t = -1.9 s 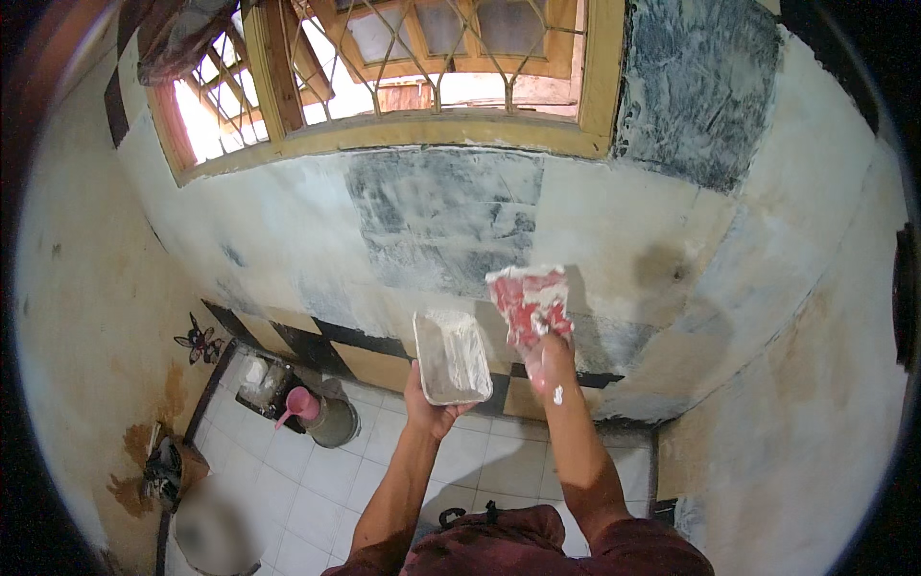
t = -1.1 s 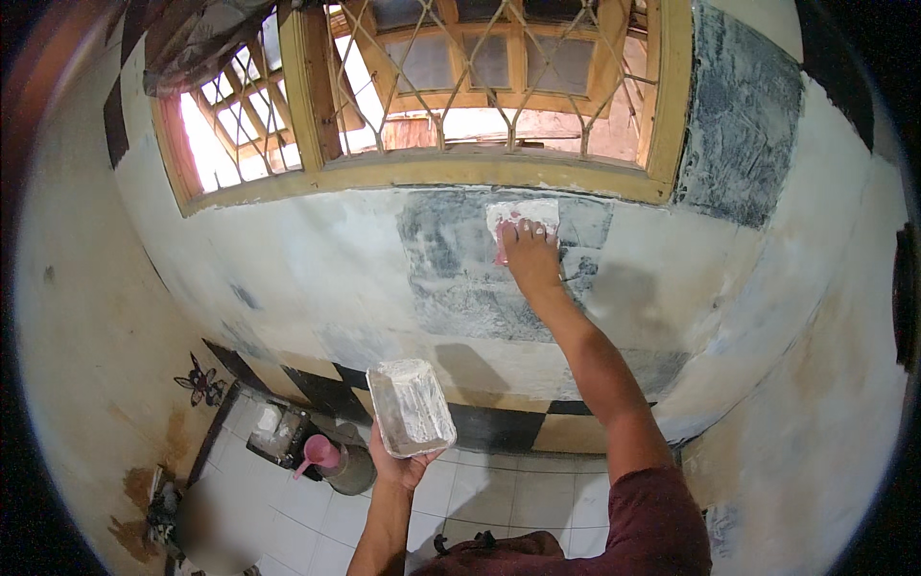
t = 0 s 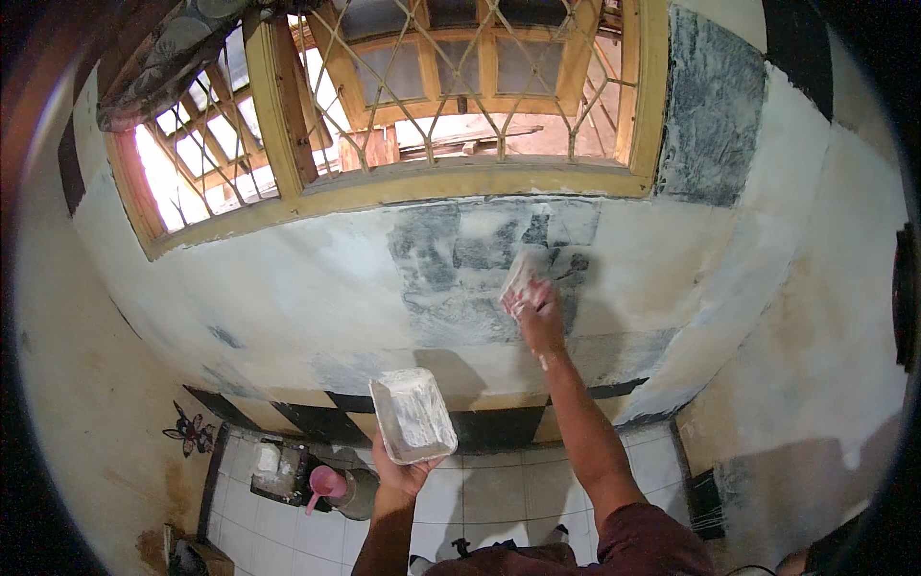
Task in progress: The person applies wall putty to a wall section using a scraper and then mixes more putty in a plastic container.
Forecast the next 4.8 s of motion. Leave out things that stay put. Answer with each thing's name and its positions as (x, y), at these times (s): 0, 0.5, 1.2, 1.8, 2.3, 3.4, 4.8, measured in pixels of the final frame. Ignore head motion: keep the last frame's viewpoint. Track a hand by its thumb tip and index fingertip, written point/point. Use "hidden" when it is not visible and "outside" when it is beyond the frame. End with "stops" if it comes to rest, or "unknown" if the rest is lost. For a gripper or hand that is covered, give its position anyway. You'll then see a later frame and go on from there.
white plastic putty container: (413, 416) (389, 425) (347, 439) (355, 431) (360, 427) (374, 427) (324, 458)
red putty scraper: (522, 281) (588, 237) (430, 254) (459, 242) (500, 257) (591, 232) (451, 263)
left hand: (381, 423)/(414, 407) (359, 432)/(389, 413) (322, 446)/(348, 426) (327, 441)/(355, 420) (334, 434)/(362, 417) (344, 435)/(374, 417) (296, 472)/(322, 448)
right hand: (518, 297)/(524, 284) (582, 252)/(591, 247) (432, 286)/(429, 258) (454, 283)/(448, 264) (503, 286)/(497, 268) (585, 247)/(594, 242) (453, 294)/(449, 290)

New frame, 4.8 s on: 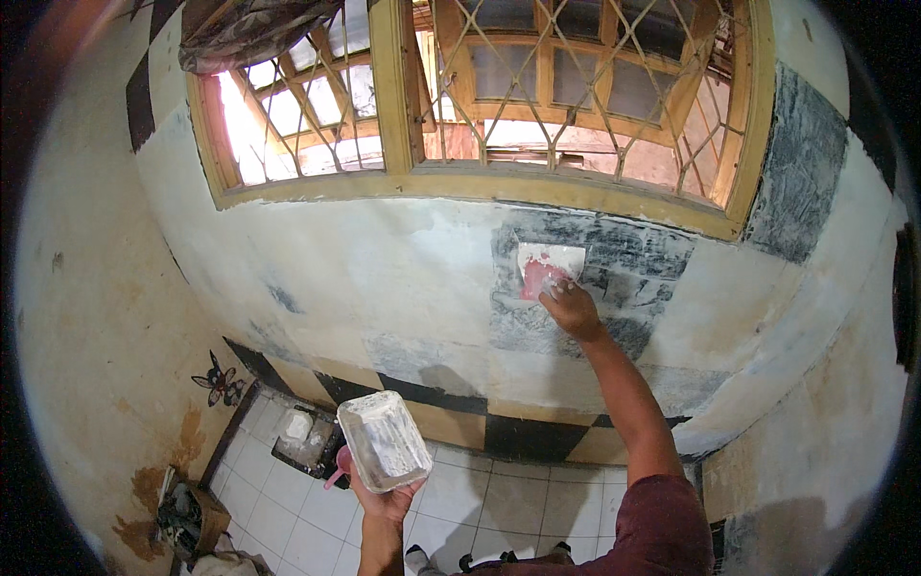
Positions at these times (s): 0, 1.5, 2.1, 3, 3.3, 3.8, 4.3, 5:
white plastic putty container: (384, 441) (436, 434) (432, 439) (428, 441) (416, 445) (416, 450) (425, 447) (430, 447)
red putty scraper: (550, 269) (569, 350) (563, 349) (561, 321) (552, 288) (554, 342) (557, 351) (569, 343)
left hand: (352, 449)/(383, 430) (409, 436)/(443, 423) (402, 444)/(434, 429) (395, 446)/(432, 431) (381, 451)/(417, 433) (382, 457)/(418, 441) (392, 452)/(428, 436) (396, 451)/(432, 436)
right hand: (547, 300)/(543, 295) (585, 356)/(580, 352) (573, 351)/(565, 345) (575, 310)/(562, 311) (578, 267)/(566, 271) (562, 341)/(557, 346) (567, 338)/(552, 334) (580, 337)/(569, 336)

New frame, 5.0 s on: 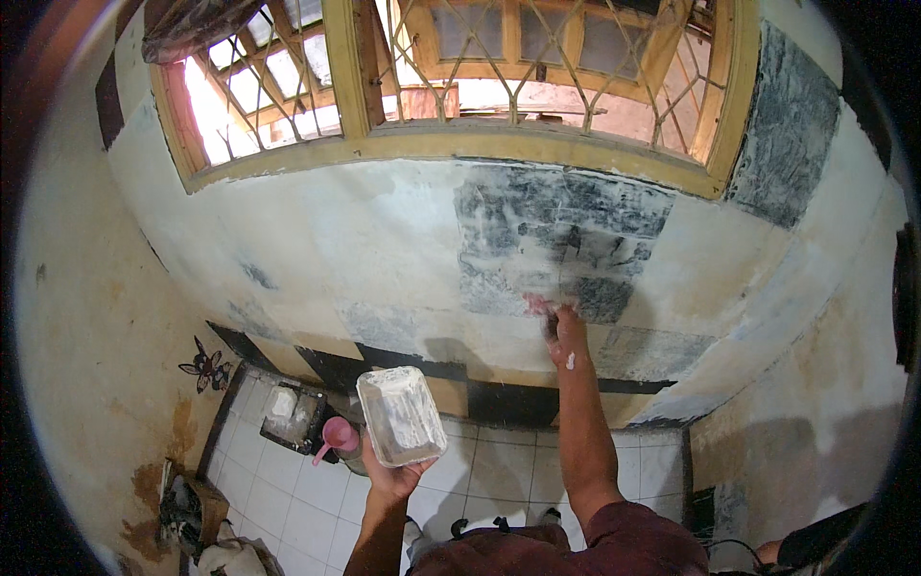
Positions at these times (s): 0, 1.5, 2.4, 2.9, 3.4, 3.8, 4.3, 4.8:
white plastic putty container: (401, 418) (471, 416) (487, 418) (486, 416) (463, 421) (463, 412) (445, 411) (425, 416)
red putty scraper: (544, 307) (598, 314) (570, 327) (555, 320) (532, 315) (517, 253) (485, 231) (459, 190)
left hand: (367, 423)/(403, 406) (445, 427)/(475, 406) (464, 432)/(489, 406) (462, 431)/(485, 405) (440, 436)/(463, 410) (437, 425)/(464, 402) (416, 422)/(445, 401) (397, 425)/(426, 404)
right hand: (555, 300)/(544, 299) (598, 342)/(604, 328) (569, 345)/(563, 333) (546, 330)/(536, 319) (520, 337)/(514, 319) (500, 283)/(500, 252) (468, 267)/(467, 239) (443, 235)/(445, 217)

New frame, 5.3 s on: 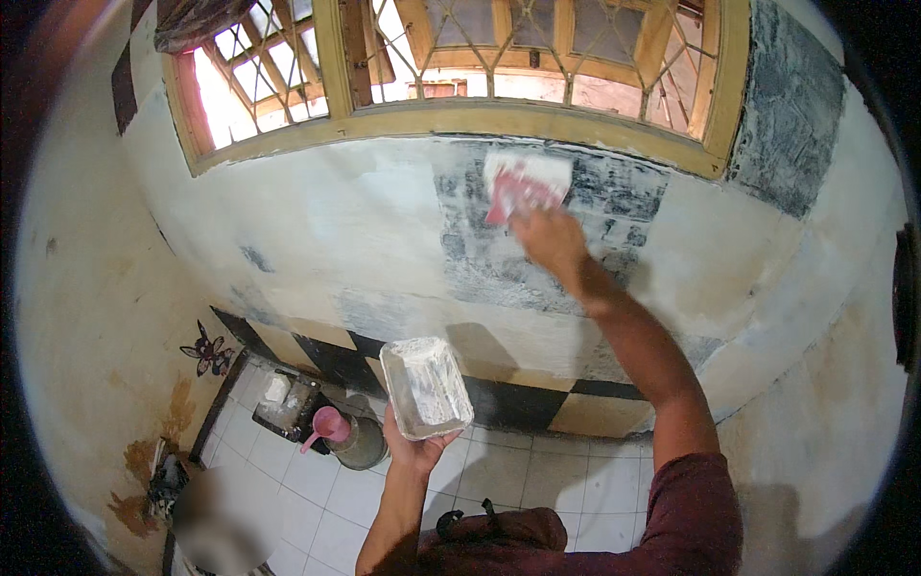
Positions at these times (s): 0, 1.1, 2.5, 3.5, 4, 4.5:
white plastic putty container: (426, 389) (434, 375) (411, 372) (388, 380) (379, 382) (386, 383)
red putty scraper: (525, 186) (607, 208) (508, 317) (510, 305) (504, 309) (509, 242)
left hand: (394, 394)/(428, 376) (401, 382)/(437, 365) (381, 380)/(415, 363) (360, 390)/(392, 369) (352, 392)/(381, 372) (359, 392)/(392, 372)
right hand: (525, 229)/(522, 224) (618, 248)/(614, 242) (521, 335)/(518, 324) (516, 316)/(514, 314) (507, 301)/(502, 299) (532, 229)/(514, 229)

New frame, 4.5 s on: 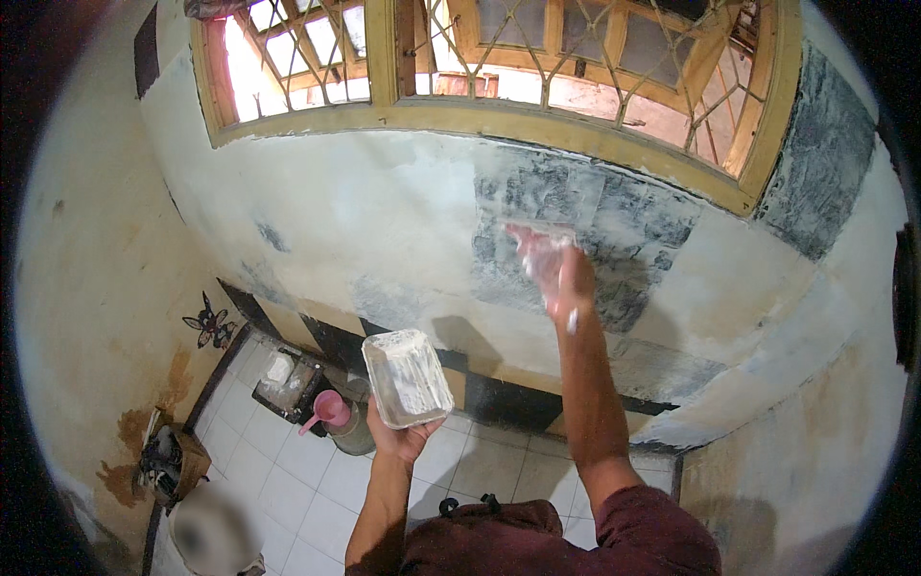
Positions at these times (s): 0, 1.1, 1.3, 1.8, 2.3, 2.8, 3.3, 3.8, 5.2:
white plastic putty container: (406, 379) (390, 375) (419, 372) (442, 366) (443, 366) (453, 365) (411, 379) (399, 385) (442, 366)
red putty scraper: (541, 251) (458, 188) (566, 202) (599, 230) (590, 276) (604, 309) (619, 219) (555, 218) (734, 280)
left hand: (377, 386)/(412, 368) (365, 381)/(394, 363) (391, 378)/(425, 362) (408, 372)/(445, 358) (414, 369)/(450, 355) (420, 367)/(459, 356) (381, 383)/(416, 369) (371, 391)/(404, 374) (409, 369)/(447, 355)
right hand: (565, 241)/(547, 239) (444, 216)/(445, 184) (554, 234)/(552, 222) (592, 270)/(593, 259) (590, 300)/(588, 287) (605, 333)/(600, 316) (601, 218)/(603, 206) (531, 251)/(535, 239) (719, 272)/(723, 271)

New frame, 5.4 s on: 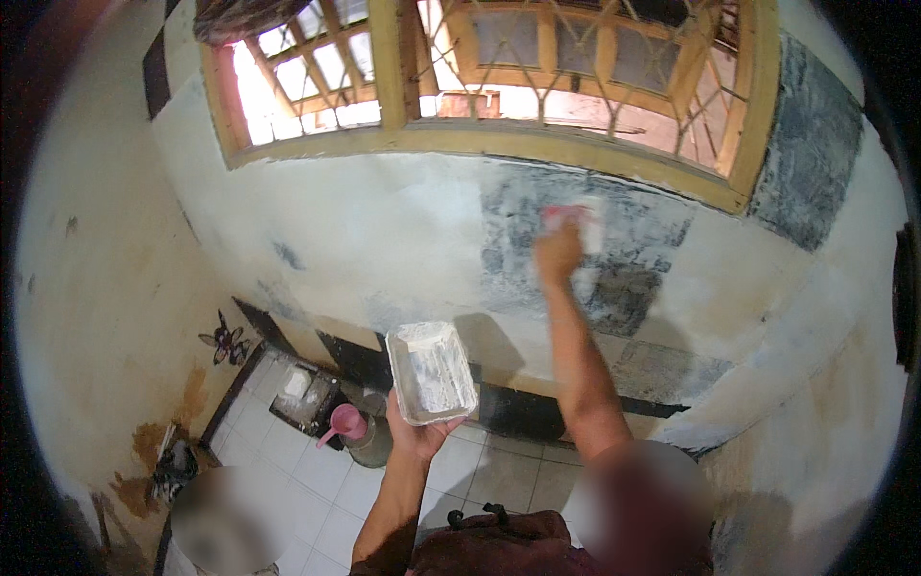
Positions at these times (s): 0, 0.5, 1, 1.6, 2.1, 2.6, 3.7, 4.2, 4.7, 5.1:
white plastic putty container: (430, 373) (393, 381) (437, 369) (449, 373) (453, 379) (460, 384) (457, 377) (448, 373) (450, 373) (438, 380)
red putty scraper: (571, 223) (476, 290) (479, 365) (488, 363) (489, 363) (471, 375) (464, 379) (449, 386) (442, 401) (462, 374)
left hand: (399, 379)/(435, 361) (361, 390)/(395, 368) (398, 370)/(433, 357) (410, 369)/(439, 359) (413, 375)/(443, 368) (425, 381)/(452, 374) (419, 378)/(449, 369) (412, 375)/(446, 370) (418, 376)/(445, 369) (412, 382)/(439, 375)
right hand: (555, 233)/(562, 218) (481, 289)/(481, 274) (491, 360)/(486, 353) (500, 351)/(495, 352) (500, 352)/(492, 350) (486, 359)/(478, 358) (468, 381)/(466, 369) (450, 393)/(448, 377) (439, 413)/(434, 388) (469, 384)/(471, 377)

